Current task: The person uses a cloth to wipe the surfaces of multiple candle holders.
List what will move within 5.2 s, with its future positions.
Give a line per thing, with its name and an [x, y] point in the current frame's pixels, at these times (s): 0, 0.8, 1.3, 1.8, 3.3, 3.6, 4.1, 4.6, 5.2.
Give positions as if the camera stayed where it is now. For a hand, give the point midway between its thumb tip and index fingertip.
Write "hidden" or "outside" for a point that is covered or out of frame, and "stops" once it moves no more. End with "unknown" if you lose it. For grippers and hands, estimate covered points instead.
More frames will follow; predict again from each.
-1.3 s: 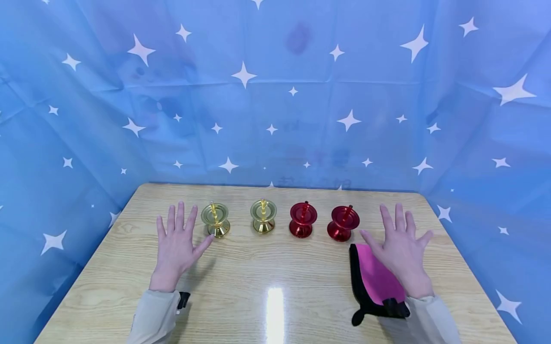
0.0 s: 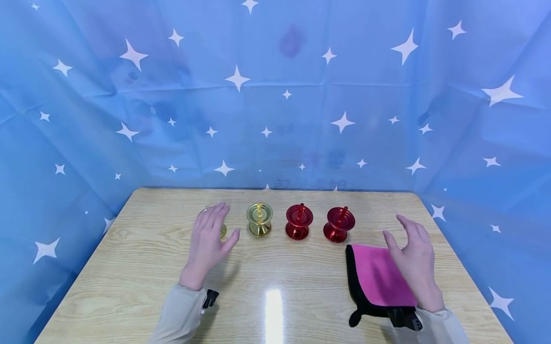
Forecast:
left hand: [239, 218] [266, 219] [288, 224] [311, 228] [343, 234] [344, 233] [344, 228] stops
right hand: [399, 226] [405, 229] [406, 232] [407, 237] [411, 244] [412, 248] [407, 256] [404, 256] [402, 256]

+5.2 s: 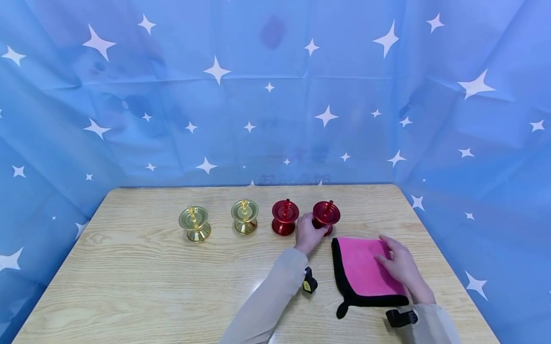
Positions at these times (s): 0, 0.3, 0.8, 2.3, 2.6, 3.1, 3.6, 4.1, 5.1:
pink cloth with black trim: [366, 270] [366, 271] [368, 273] [377, 257] [360, 247] [345, 253] [342, 254] [340, 254] [345, 249]
left hand: [331, 223] [332, 223] [332, 224] [331, 229] [330, 232] [326, 230] [324, 230] [322, 231] [314, 229]
right hand: [386, 247] [386, 248] [394, 255] [407, 230] [387, 212] [369, 216] unknown

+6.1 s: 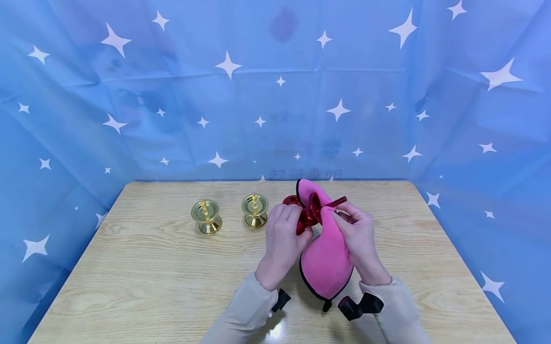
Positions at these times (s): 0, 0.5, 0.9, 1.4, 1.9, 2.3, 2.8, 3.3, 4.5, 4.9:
red metal candle holder: [312, 213] [314, 212] [316, 213] [316, 216] [315, 215] [312, 214] [310, 213] [317, 215] [316, 222] [318, 227]
pink cloth with black trim: [326, 247] [330, 247] [333, 243] [343, 239] [337, 238] [330, 239] [328, 246] [349, 230] [337, 229] [338, 219]
left hand: [312, 219] [314, 219] [314, 220] [313, 223] [315, 223] [314, 221] [310, 220] [316, 223] [320, 231] [323, 237]
right hand: [333, 209] [338, 208] [348, 204] [364, 199] [361, 201] [341, 212] [349, 216] [359, 207] [348, 213] [345, 214]

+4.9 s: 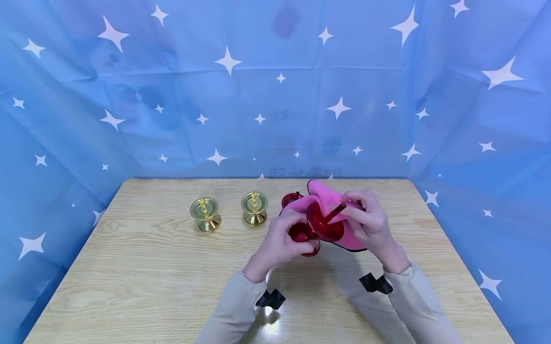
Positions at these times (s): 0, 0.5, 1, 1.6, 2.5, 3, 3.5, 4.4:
red metal candle holder: [319, 226] [313, 216] [310, 213] [317, 213] [328, 219] [324, 221] [313, 210] [313, 210]
pink cloth with black trim: [339, 218] [337, 245] [328, 247] [322, 248] [325, 257] [330, 259] [327, 257] [324, 251]
left hand: [323, 235] [315, 222] [313, 219] [323, 219] [325, 229] [326, 229] [321, 220] [319, 220]
right hand: [346, 213] [345, 224] [336, 226] [339, 216] [343, 224] [343, 222] [336, 227] [332, 215]

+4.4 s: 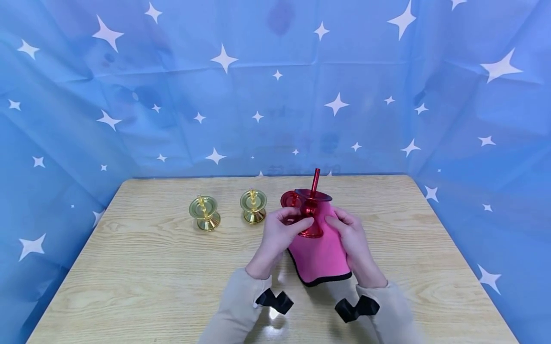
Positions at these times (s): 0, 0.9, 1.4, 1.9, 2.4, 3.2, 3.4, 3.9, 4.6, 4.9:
red metal candle holder: [311, 207] [320, 207] [329, 203] [328, 202] [327, 202] [331, 204] [324, 199] [312, 195] stops
left hand: [317, 218] [324, 222] [320, 218] [321, 218] [317, 217] [319, 216] [313, 212] [304, 207] stops
right hand: [331, 213] [339, 216] [347, 214] [345, 212] [341, 211] [334, 214] [329, 215] [330, 220] [325, 214] [325, 220]

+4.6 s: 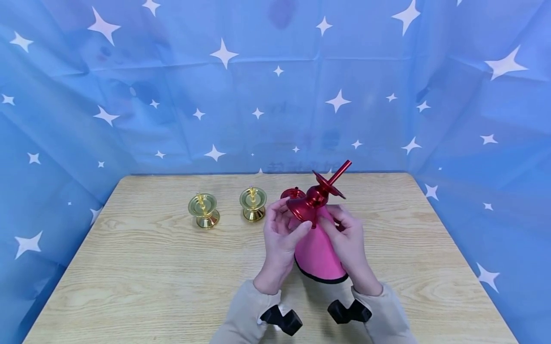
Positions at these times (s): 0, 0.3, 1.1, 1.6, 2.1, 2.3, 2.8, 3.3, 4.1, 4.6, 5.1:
red metal candle holder: [317, 195] [313, 193] [316, 193] [327, 196] [329, 200] [317, 213] [319, 210] [323, 202] [339, 198] [339, 200] [341, 203]
pink cloth with black trim: [318, 247] [320, 252] [317, 253] [323, 253] [326, 252] [325, 255] [322, 256] [340, 253] [360, 259] [362, 261] [367, 264]
left hand: [307, 209] [304, 209] [307, 209] [319, 212] [325, 215] [326, 215] [327, 213] [334, 204] [348, 203] [348, 204] [348, 210]
right hand: [326, 213] [326, 219] [330, 219] [342, 218] [347, 219] [346, 219] [346, 219] [370, 222] [396, 231] [400, 234] [406, 237]

